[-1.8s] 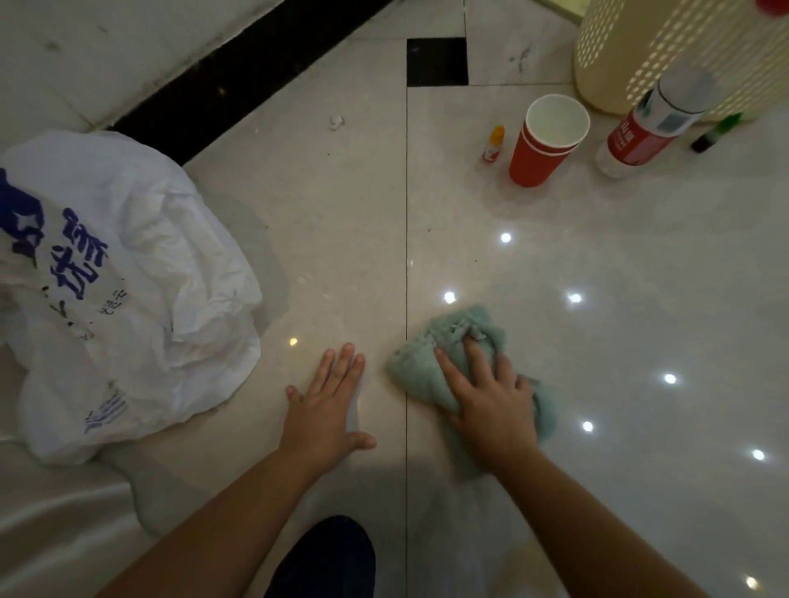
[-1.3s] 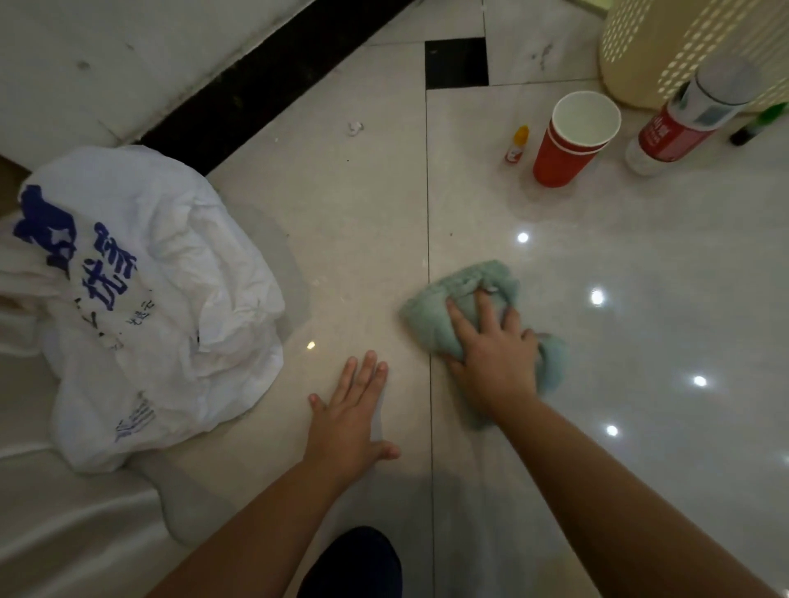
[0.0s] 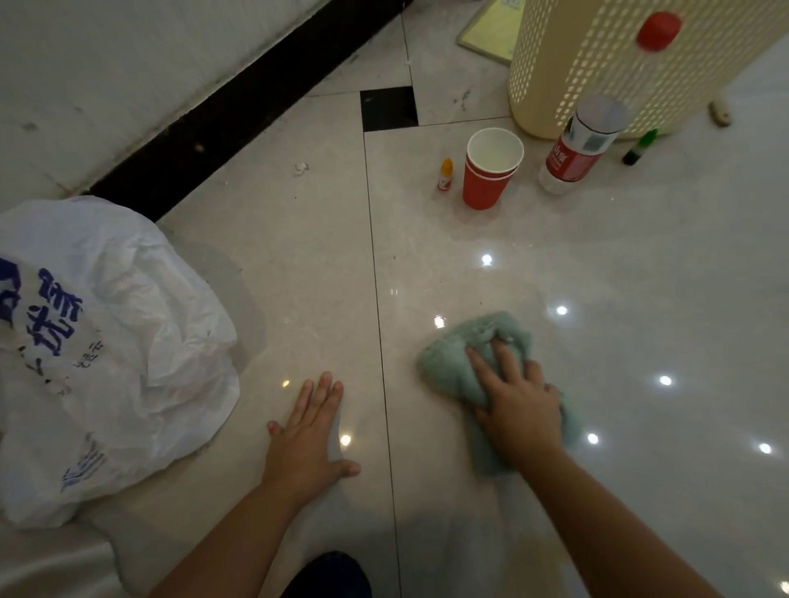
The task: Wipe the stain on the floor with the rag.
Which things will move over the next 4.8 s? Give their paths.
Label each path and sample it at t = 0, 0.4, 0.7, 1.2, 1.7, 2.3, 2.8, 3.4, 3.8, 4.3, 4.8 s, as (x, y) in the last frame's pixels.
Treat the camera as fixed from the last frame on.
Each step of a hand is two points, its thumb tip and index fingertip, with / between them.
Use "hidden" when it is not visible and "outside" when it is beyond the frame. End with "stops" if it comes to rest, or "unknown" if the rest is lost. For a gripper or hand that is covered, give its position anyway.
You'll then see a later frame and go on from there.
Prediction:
green rag: (493, 380) (454, 403) (522, 382) (469, 394) (390, 371) (355, 448) (387, 456) (541, 366) (500, 336) (447, 304) (431, 304)
left hand: (362, 462)/(328, 373) (362, 460)/(327, 373) (362, 461)/(329, 373) (361, 463)/(330, 374) (341, 451)/(308, 389) (292, 516)/(241, 452) (331, 517)/(269, 423) (360, 465)/(333, 353) stops
right hand: (466, 416)/(475, 368) (409, 420)/(441, 362) (497, 397)/(512, 353) (442, 418)/(458, 372) (362, 382)/(369, 328) (342, 514)/(337, 437) (359, 501)/(359, 427) (500, 371)/(528, 323) (468, 353)/(486, 309) (425, 314)/(434, 264) (409, 316)/(416, 268)

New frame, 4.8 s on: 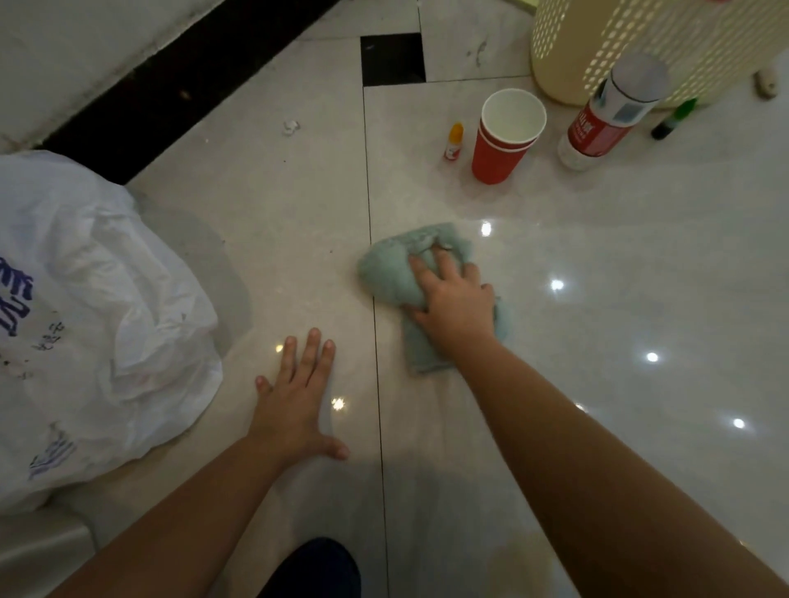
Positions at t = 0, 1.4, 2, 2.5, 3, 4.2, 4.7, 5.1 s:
green rag: (432, 289) (467, 366) (664, 463) (571, 581) (550, 557) (516, 551) (495, 523) (672, 564)
left hand: (352, 454)/(326, 338) (299, 516)/(244, 431) (469, 481)/(483, 379) (469, 514)/(490, 405) (401, 576)/(414, 445) (403, 588)/(444, 494) outside/(411, 506) (405, 588)/(444, 495)
right hand: (406, 301)/(417, 248) (441, 378)/(460, 325) (645, 464)/(681, 418) (552, 590)/(589, 528) (522, 564)/(554, 515) (474, 549)/(529, 516) (443, 530)/(500, 491) (642, 548)/(705, 521)

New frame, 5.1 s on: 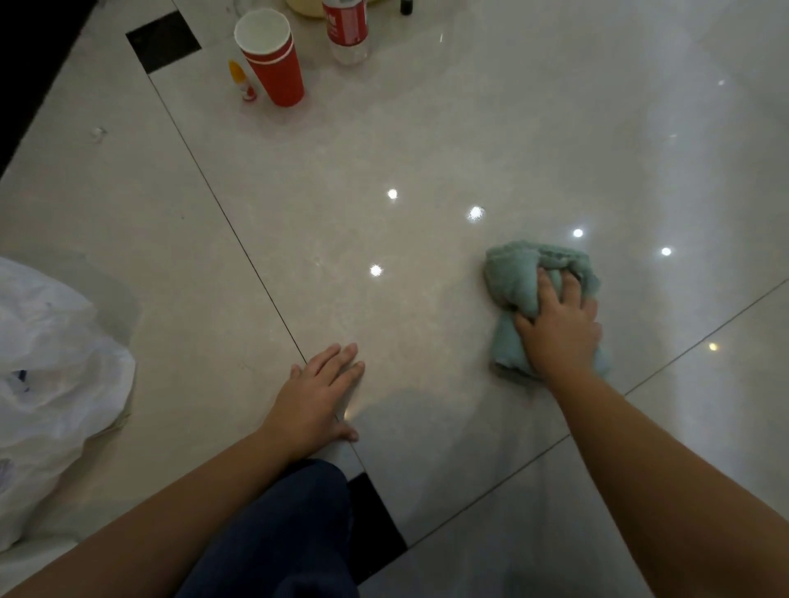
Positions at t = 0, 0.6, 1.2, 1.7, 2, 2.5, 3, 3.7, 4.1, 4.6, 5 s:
green rag: (540, 306) (573, 339) (589, 337) (659, 342) (729, 340) outside outside outside outside outside outside
left hand: (361, 432)/(363, 353) (373, 441)/(377, 368) (382, 356)/(372, 306) (492, 301)/(498, 249) (619, 280)/(629, 216) outside outside outside stops
right hand: (516, 307)/(547, 264) (543, 339)/(578, 300) (556, 339)/(594, 297) (637, 346)/(673, 305) (733, 334)/(722, 293) outside outside outside outside outside outside

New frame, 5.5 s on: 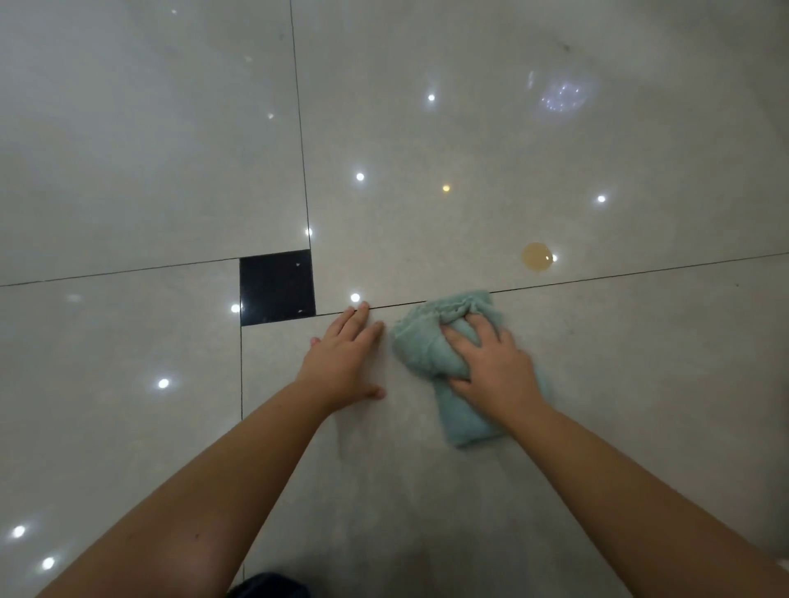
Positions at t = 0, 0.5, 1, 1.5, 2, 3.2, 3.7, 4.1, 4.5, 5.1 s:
green rag: (461, 363) (391, 391) (423, 395) (383, 322) (467, 315) (616, 309) (558, 267) (598, 255) (604, 270) (565, 272)
left hand: (385, 390)/(379, 316) (275, 407)/(251, 367) (337, 392)/(303, 311) (336, 394)/(304, 310) (337, 393)/(305, 311) (450, 232)/(443, 173) (455, 288)/(448, 208) stops
right hand: (445, 367)/(448, 313) (377, 437)/(386, 377) (413, 432)/(414, 370) (365, 332)/(369, 283) (451, 319)/(465, 277) (613, 280)/(649, 263) (547, 251)/(574, 230) (584, 249)/(611, 230) (584, 264)/(607, 236) (536, 267)/(551, 243)

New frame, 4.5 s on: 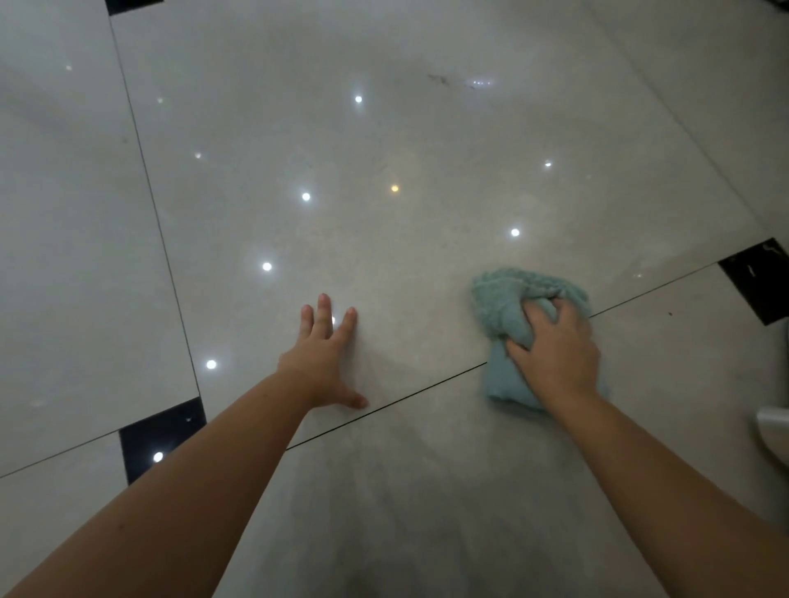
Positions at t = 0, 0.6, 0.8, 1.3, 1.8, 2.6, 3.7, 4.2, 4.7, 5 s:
green rag: (528, 335) (485, 353) (458, 402) (471, 403) (463, 357) (457, 400) (335, 400) (398, 383) (472, 363) (388, 426)
left hand: (367, 403)/(349, 303) (371, 406)/(349, 302) (368, 403)/(350, 303) (368, 404)/(350, 302) (366, 403)/(348, 303) (312, 432)/(309, 327) (264, 452)/(251, 351) (261, 447)/(254, 355) (262, 448)/(253, 355) (255, 438)/(237, 364)
right hand: (506, 333)/(524, 295) (452, 357)/(466, 318) (440, 430)/(436, 374) (453, 431)/(449, 376) (451, 370)/(449, 332) (421, 435)/(439, 382) (319, 433)/(314, 373) (369, 412)/(377, 353) (446, 365)/(473, 328) (372, 435)/(383, 376)

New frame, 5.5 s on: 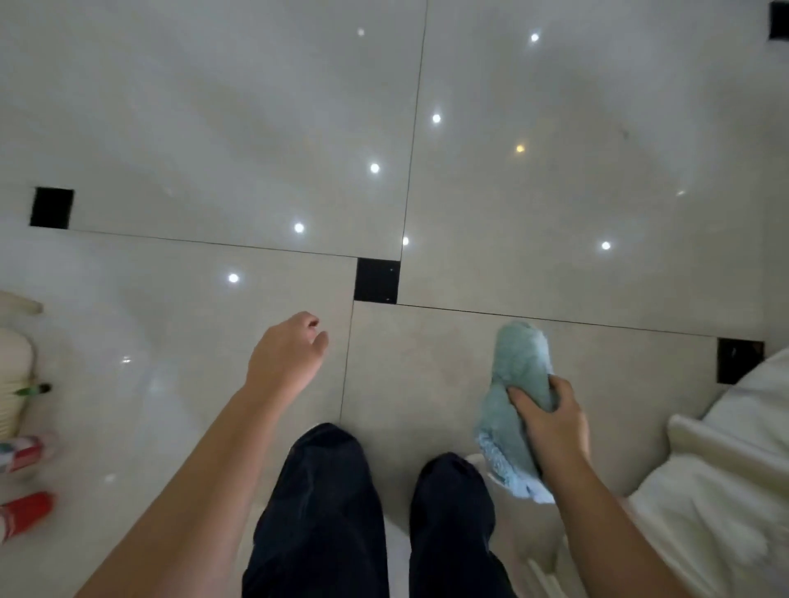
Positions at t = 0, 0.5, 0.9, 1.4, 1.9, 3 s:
green rag: (518, 409) hidden hidden hidden hidden outside
left hand: (322, 326)/(314, 314) outside unknown

